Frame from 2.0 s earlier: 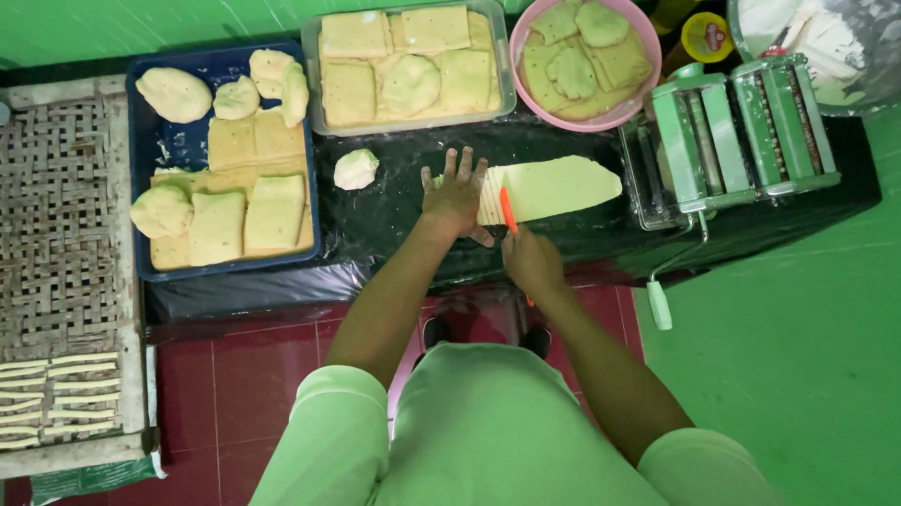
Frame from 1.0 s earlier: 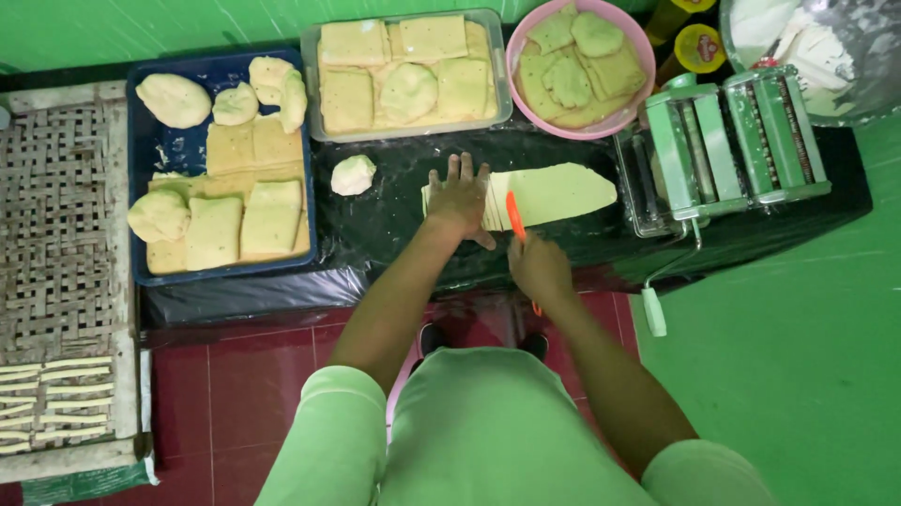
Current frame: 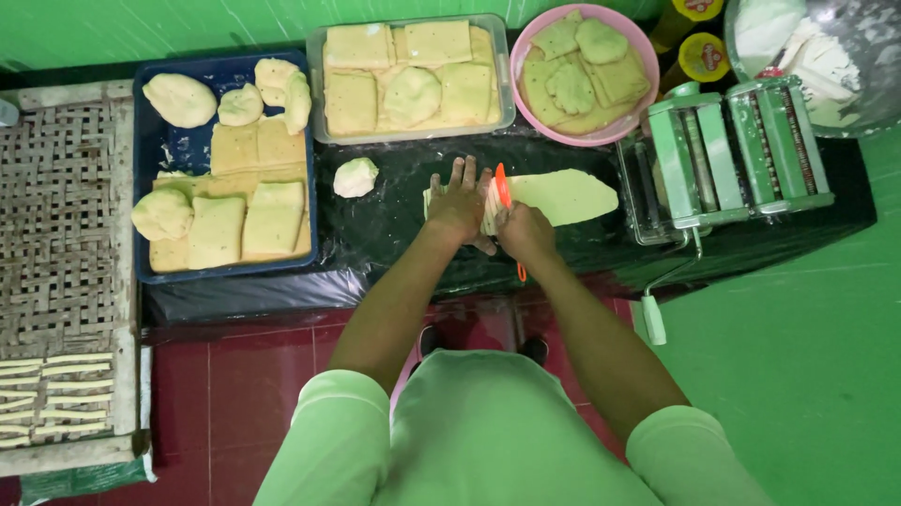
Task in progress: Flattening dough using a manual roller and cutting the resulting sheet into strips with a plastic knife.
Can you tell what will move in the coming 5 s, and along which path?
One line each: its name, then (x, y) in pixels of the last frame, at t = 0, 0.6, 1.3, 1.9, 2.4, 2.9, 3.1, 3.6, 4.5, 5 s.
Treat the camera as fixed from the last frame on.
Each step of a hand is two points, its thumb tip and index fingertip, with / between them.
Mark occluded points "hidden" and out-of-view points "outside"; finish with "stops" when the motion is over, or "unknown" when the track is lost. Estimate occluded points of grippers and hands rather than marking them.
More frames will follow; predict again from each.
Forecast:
orange plastic knife: (510, 212) (518, 233) (522, 245) (520, 248) (522, 257) (512, 228) (508, 207) (528, 270) (514, 209) (521, 222)
right hand: (502, 212)/(507, 220) (511, 233)/(514, 248) (516, 245)/(522, 256) (514, 249)/(519, 266) (516, 257)/(520, 271) (506, 228)/(511, 241) (499, 207)/(508, 219) (523, 268)/(527, 288) (508, 206)/(512, 219) (516, 220)/(520, 234)

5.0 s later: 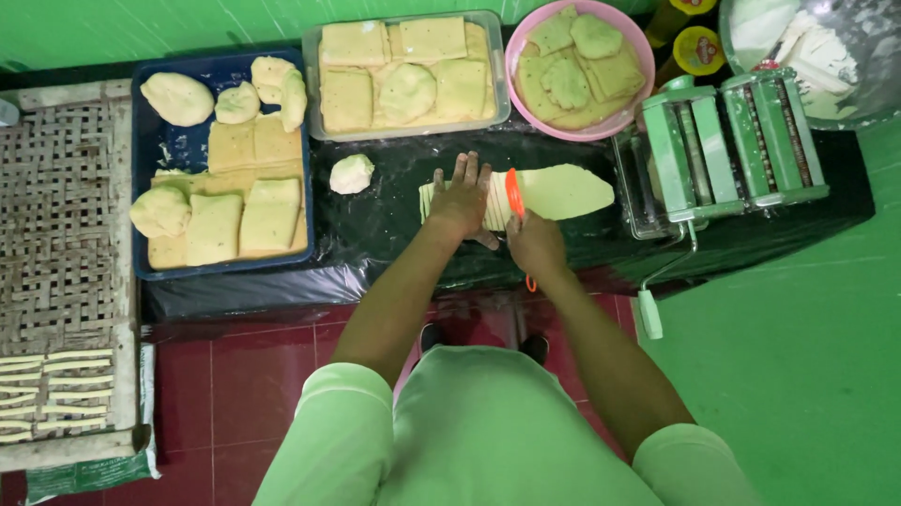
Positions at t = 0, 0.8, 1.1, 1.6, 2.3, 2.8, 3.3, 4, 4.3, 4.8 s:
orange plastic knife: (520, 221) (517, 228) (522, 244) (520, 242) (519, 240) (511, 203) (528, 255) (514, 207) (513, 208) (522, 229)
right hand: (513, 219)/(518, 233) (511, 225)/(515, 242) (518, 240)/(523, 256) (515, 240)/(519, 258) (512, 237)/(518, 253) (501, 202)/(511, 216) (521, 252)/(529, 268) (505, 205)/(512, 217) (506, 205)/(511, 219) (514, 226)/(520, 241)

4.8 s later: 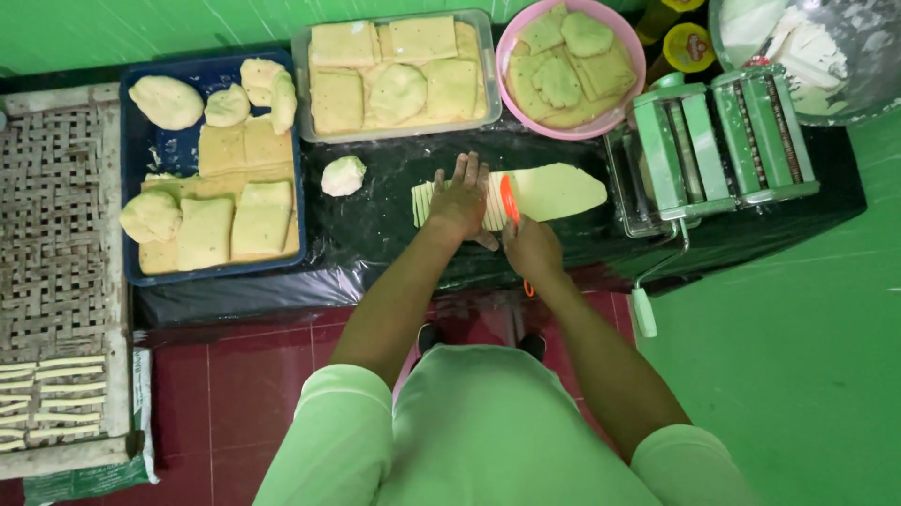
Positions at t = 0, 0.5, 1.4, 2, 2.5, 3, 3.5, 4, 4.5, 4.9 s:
orange plastic knife: (515, 226) (514, 226) (520, 244) (523, 258) (510, 213) (522, 254) (519, 208) (509, 206) (520, 218) (517, 226)
right hand: (507, 224)/(513, 238) (506, 224)/(510, 239) (516, 240)/(520, 260) (518, 256)/(523, 274) (499, 212)/(509, 223) (517, 252)/(521, 267) (512, 203)/(518, 217) (500, 204)/(507, 216) (514, 217)/(517, 228) (511, 224)/(516, 242)

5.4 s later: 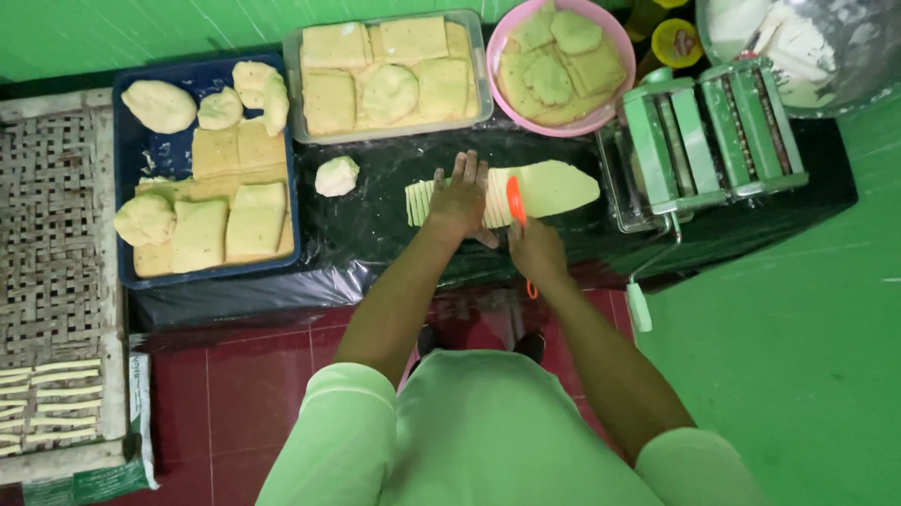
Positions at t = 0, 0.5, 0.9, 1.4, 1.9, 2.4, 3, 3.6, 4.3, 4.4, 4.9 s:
orange plastic knife: (521, 228) (519, 237) (518, 240) (512, 221) (516, 229) (518, 210) (510, 202) (520, 222) (521, 224) (526, 230) (521, 237)
right hand: (515, 224)/(516, 243) (516, 235)/(519, 256) (513, 238)/(518, 258) (505, 219)/(512, 233) (505, 232)/(511, 248) (510, 204)/(517, 220) (502, 196)/(508, 209) (513, 218)/(519, 234) (515, 222)/(519, 239) (520, 226)/(522, 246) (519, 233)/(519, 252)

